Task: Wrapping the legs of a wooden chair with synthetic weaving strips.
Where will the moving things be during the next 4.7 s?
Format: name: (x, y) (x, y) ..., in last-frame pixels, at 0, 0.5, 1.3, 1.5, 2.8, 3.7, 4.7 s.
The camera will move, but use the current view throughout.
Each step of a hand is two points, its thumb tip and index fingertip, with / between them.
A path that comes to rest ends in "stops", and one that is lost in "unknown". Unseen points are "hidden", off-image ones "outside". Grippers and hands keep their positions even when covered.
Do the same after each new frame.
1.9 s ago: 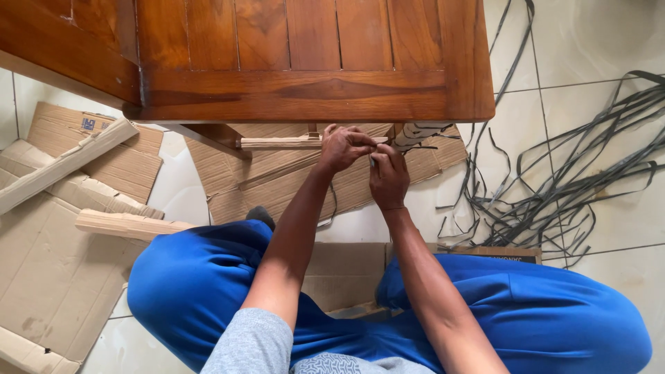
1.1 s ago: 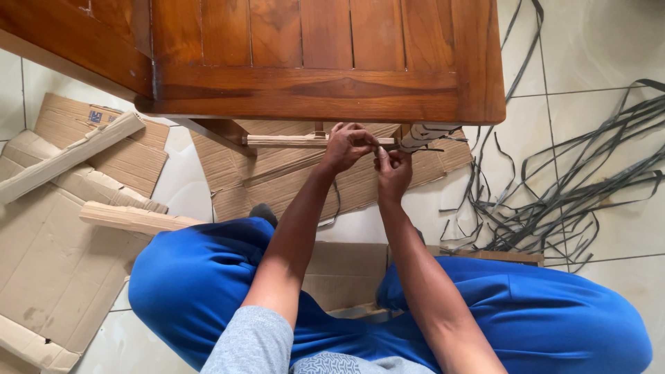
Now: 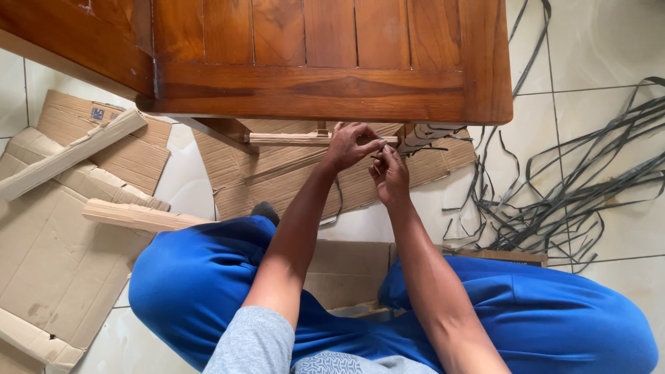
left hand: (381, 143)/(375, 139) (381, 145)/(379, 141) (374, 129)/(370, 134) (370, 128)/(366, 131) (380, 140)/(379, 136) stops
right hand: (387, 147)/(384, 148) (387, 144)/(385, 147) (384, 155)/(384, 160) (384, 156)/(383, 163) (385, 160)/(382, 144) (386, 145)/(383, 143) (388, 142)/(388, 140)

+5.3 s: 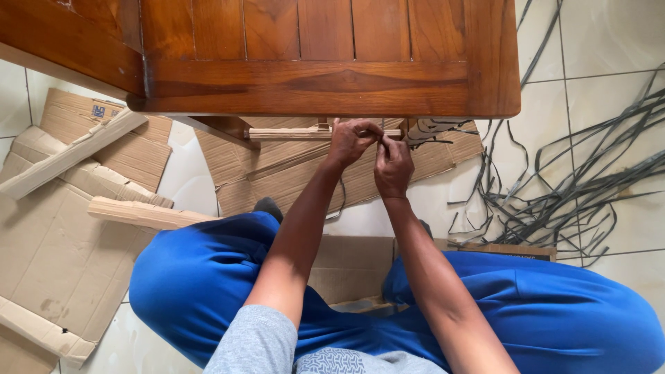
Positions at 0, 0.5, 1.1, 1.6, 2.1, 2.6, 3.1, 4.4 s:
short black weaving strip: (382, 134) (383, 135) (381, 135) (380, 140) (378, 139) (377, 138) (372, 144) (372, 144)
short black weaving strip: (344, 194) (344, 194) (344, 194) (344, 194) (344, 194) (344, 194) (343, 198) (328, 180)
left hand: (380, 138)/(382, 135) (376, 139)/(377, 133) (376, 138)/(379, 136) (374, 137)/(377, 134) (372, 135)/(373, 132) (379, 141)/(375, 131) (369, 139)/(365, 124) (331, 170)/(327, 165)
right hand: (381, 143)/(381, 139) (384, 142)/(382, 141) (380, 141)/(381, 139) (381, 149)/(382, 152) (381, 154)/(382, 157) (377, 159)/(379, 160) (342, 208)/(340, 195) (335, 185)/(336, 179)

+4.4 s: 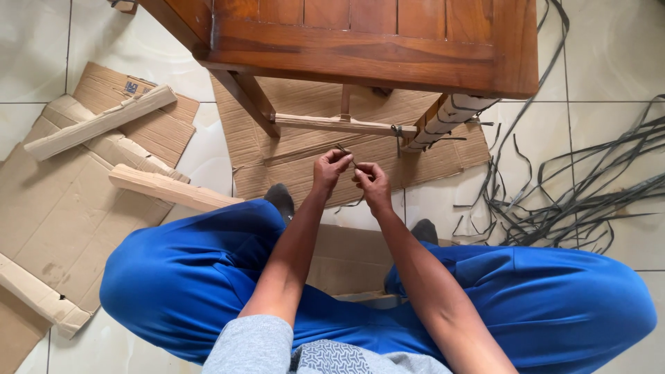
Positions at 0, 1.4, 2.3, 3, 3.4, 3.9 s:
short black weaving strip: (352, 163) (355, 152) (352, 140) (352, 131) (347, 137) (354, 130)
left hand: (353, 158)/(349, 152) (357, 136)/(353, 122) (355, 125)/(355, 122) (354, 124)/(356, 122) (354, 120)/(354, 116) (358, 124)/(358, 119)
right hand: (357, 170)/(357, 166) (360, 142)/(363, 141) (352, 152)/(353, 152) (359, 135)/(353, 140) (347, 146)/(347, 145) (352, 140)/(352, 138)

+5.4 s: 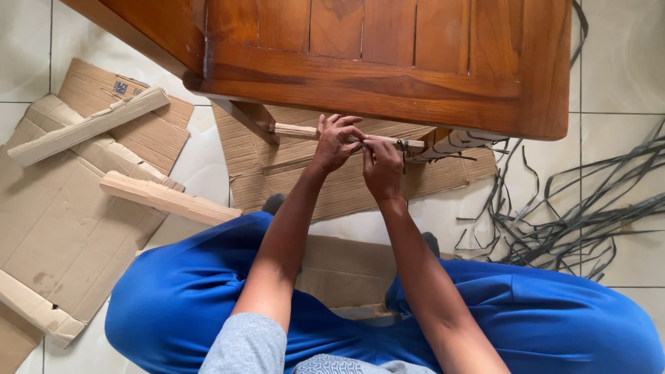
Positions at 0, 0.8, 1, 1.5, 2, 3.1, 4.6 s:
left hand: (364, 145)/(365, 139) (363, 141)/(364, 134) (364, 139)/(365, 133) (367, 138)/(362, 138) (357, 126)/(354, 128) (353, 121)/(349, 125) (357, 141)/(363, 131)

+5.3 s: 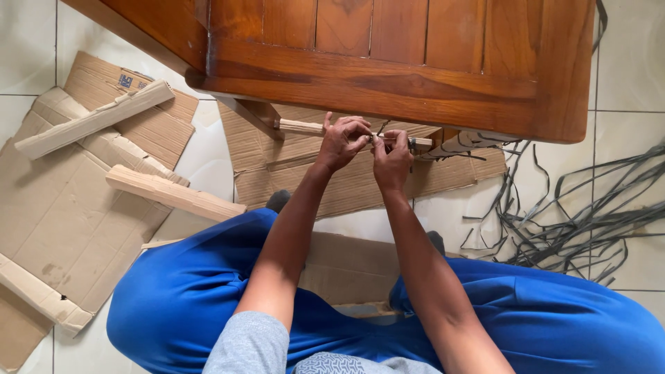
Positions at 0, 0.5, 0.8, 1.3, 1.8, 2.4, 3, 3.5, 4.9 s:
short black weaving strip: (376, 133) (371, 134) (371, 134) (371, 133) (370, 136) (371, 135) (367, 141) (365, 142) (362, 131)
left hand: (368, 138)/(369, 135) (367, 137)/(369, 135) (367, 138)/(369, 135) (365, 137)/(370, 133) (361, 140)/(368, 134) (364, 139)/(367, 136) (362, 133)/(364, 131) (362, 132)/(364, 129) (392, 170)/(369, 140)
right hand: (376, 137)/(382, 136) (373, 138)/(371, 132) (370, 140)/(370, 132) (370, 143)/(368, 138) (373, 141)/(370, 138) (374, 141)/(372, 139) (369, 151)/(368, 154) (365, 158)/(363, 162) (434, 203)/(438, 201)

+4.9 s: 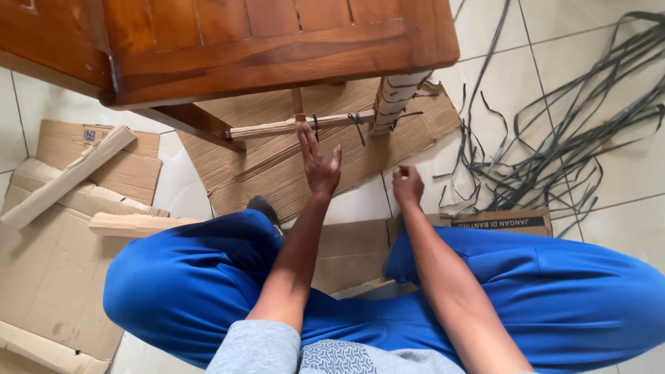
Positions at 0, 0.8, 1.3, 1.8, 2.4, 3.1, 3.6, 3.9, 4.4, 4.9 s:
wooden chair: (272, 44) (272, 44) (272, 44) (272, 44) (272, 44) (272, 44) (272, 44) (255, 39) (241, 43) (238, 5)
short black weaving strip: (454, 169) (441, 169) (361, 176) (330, 171) (307, 185) (322, 184) (352, 191) hidden hidden hidden
left hand: (341, 148)/(309, 125) (357, 186)/(360, 180) (363, 173)/(361, 171) (326, 161)/(326, 163) (292, 173)/(293, 174) (322, 169)/(322, 166) (295, 158)/(294, 153) (184, 112)/(157, 116) (118, 109)/(120, 86) (114, 85)/(135, 67)
right hand: (396, 171)/(400, 168) (425, 177)/(424, 170) (360, 184)/(364, 176) (347, 198)/(349, 198) (333, 208)/(333, 204) (320, 162)/(319, 165) (375, 140)/(374, 144) (380, 87)/(385, 82) (355, 89)/(371, 79) (358, 37)/(380, 31)

